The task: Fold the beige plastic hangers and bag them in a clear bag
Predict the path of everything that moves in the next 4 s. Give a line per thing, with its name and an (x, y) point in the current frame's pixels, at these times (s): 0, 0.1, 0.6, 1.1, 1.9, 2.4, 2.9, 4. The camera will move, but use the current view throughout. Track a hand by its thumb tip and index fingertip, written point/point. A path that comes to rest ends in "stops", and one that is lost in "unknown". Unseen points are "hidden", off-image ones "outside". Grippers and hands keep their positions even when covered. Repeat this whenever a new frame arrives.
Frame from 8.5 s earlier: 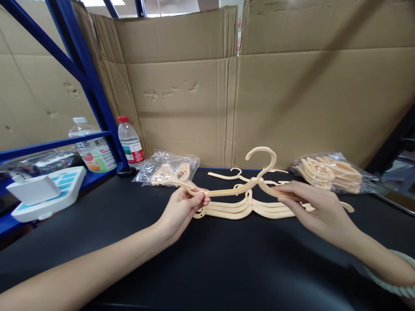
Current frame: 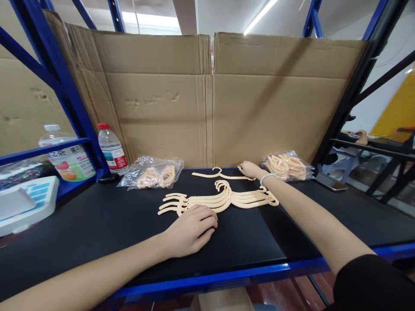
beige folding hanger: (219, 175) (219, 175) (219, 175) (219, 175) (219, 175) (220, 175) (219, 167) (240, 182)
beige hanger end piece: (240, 168) (240, 167) (243, 167) (234, 160) (194, 197) (176, 187) (160, 179) (184, 178)
left hand: (211, 229)/(217, 233) (212, 229)/(216, 233) (211, 229)/(217, 233) (214, 228)/(221, 226) (205, 196)/(204, 202) (200, 191)/(194, 194) (188, 184)/(186, 182) (196, 186)/(193, 192)
right hand: (239, 173)/(240, 170) (239, 172)/(241, 169) (241, 170)/(243, 167) (236, 158)/(234, 161) (211, 199)/(211, 202) (240, 171)/(238, 175) (238, 171)/(238, 172) (255, 184)/(251, 182)

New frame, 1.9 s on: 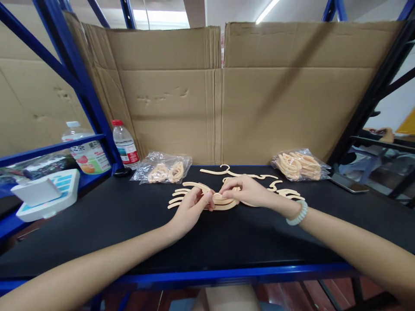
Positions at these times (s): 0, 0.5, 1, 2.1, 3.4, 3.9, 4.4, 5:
beige folding hanger: (227, 171) (228, 172) (227, 164) (249, 179) (245, 184) (243, 173) (246, 165) (238, 201)
beige hanger end piece: (209, 192) (190, 181) (173, 172) (196, 172) (193, 175) (190, 177) (192, 178) (188, 211)
left hand: (214, 192)/(212, 198) (209, 186)/(202, 189) (197, 179)/(195, 178) (205, 182)/(202, 187) (204, 189)/(196, 191) (203, 186)/(197, 187) (221, 217)/(223, 217) (228, 251)/(238, 237)
right hand: (220, 195)/(220, 198) (248, 169)/(246, 172) (247, 168)/(247, 169) (265, 181)/(261, 180) (264, 187)/(259, 186) (264, 186)/(255, 182) (265, 182)/(258, 179) (264, 206)/(261, 207)

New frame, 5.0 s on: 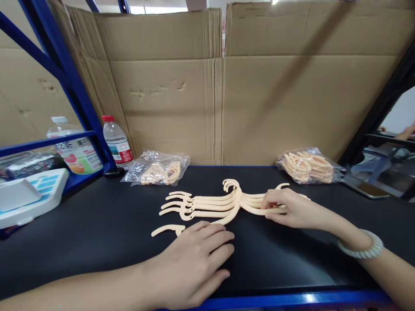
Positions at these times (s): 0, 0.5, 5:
beige folding hanger: (237, 206) (241, 206) (237, 182)
beige folding hanger: (239, 206) (244, 211) (241, 186)
stack of beige hangers: (237, 197) (239, 197) (235, 178)
beige hanger end piece: (174, 229) (174, 222) (189, 191)
left hand: (228, 274)/(240, 254) (224, 267)/(233, 226) outside/(289, 309)
right hand: (270, 214)/(267, 215) (262, 217)/(253, 195) outside

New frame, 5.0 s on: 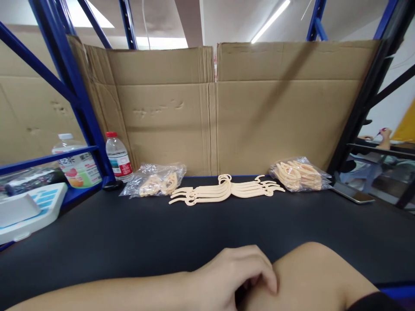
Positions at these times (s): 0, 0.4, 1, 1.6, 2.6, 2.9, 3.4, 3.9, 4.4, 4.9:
beige folding hanger: (231, 194) (229, 193) (231, 192) (232, 193) (240, 170) (231, 186) (224, 181) (223, 181) (235, 221) (225, 227)
beige hanger end piece: (185, 200) (178, 201) (183, 196) (187, 192) (188, 187) (197, 189) (198, 199) (199, 200) (204, 201) (216, 205)
left hand: outside/(275, 307) (221, 229)/(217, 206) (214, 217)/(210, 196) (211, 217)/(215, 214) (203, 205)/(201, 195) (208, 207)/(204, 190) (206, 199)/(205, 198) (208, 201)/(207, 199) (212, 202)/(209, 196) (220, 207)/(216, 205)
right hand: outside (209, 286)/(205, 280) (250, 197)/(246, 186) (255, 196)/(254, 198) (260, 185)/(261, 185) (257, 197)/(254, 196) (261, 190)/(260, 190) (258, 192)/(252, 182) (252, 193)/(251, 185) (236, 218)/(234, 217)

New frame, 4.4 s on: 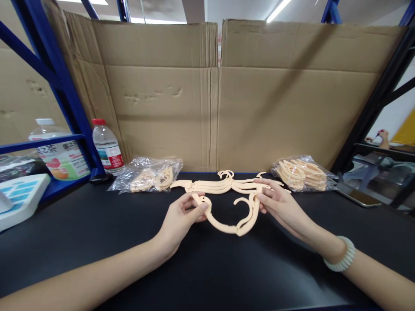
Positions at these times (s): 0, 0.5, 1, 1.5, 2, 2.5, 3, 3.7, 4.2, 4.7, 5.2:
beige folding hanger: (237, 226) (226, 234) (226, 229) (225, 232) (225, 229) (226, 231) (219, 224) stops
beige hanger end piece: (202, 202) (216, 207) (219, 203) (220, 204) (223, 208) (222, 212) (216, 207) stops
left hand: (211, 202)/(207, 196) (220, 209)/(216, 205) (220, 213)/(221, 199) (221, 213)/(220, 207) (209, 227)/(221, 219) (205, 233)/(219, 219) (205, 226)/(214, 214) (200, 219)/(208, 211) (200, 218)/(206, 221) (201, 219)/(207, 220) (199, 219)/(206, 216)
right hand: (256, 194)/(255, 185) (239, 223)/(235, 221) (240, 235)/(225, 216) (240, 237)/(227, 218) (239, 235)/(228, 208) (239, 230)/(234, 224) (241, 234)/(226, 222) stops

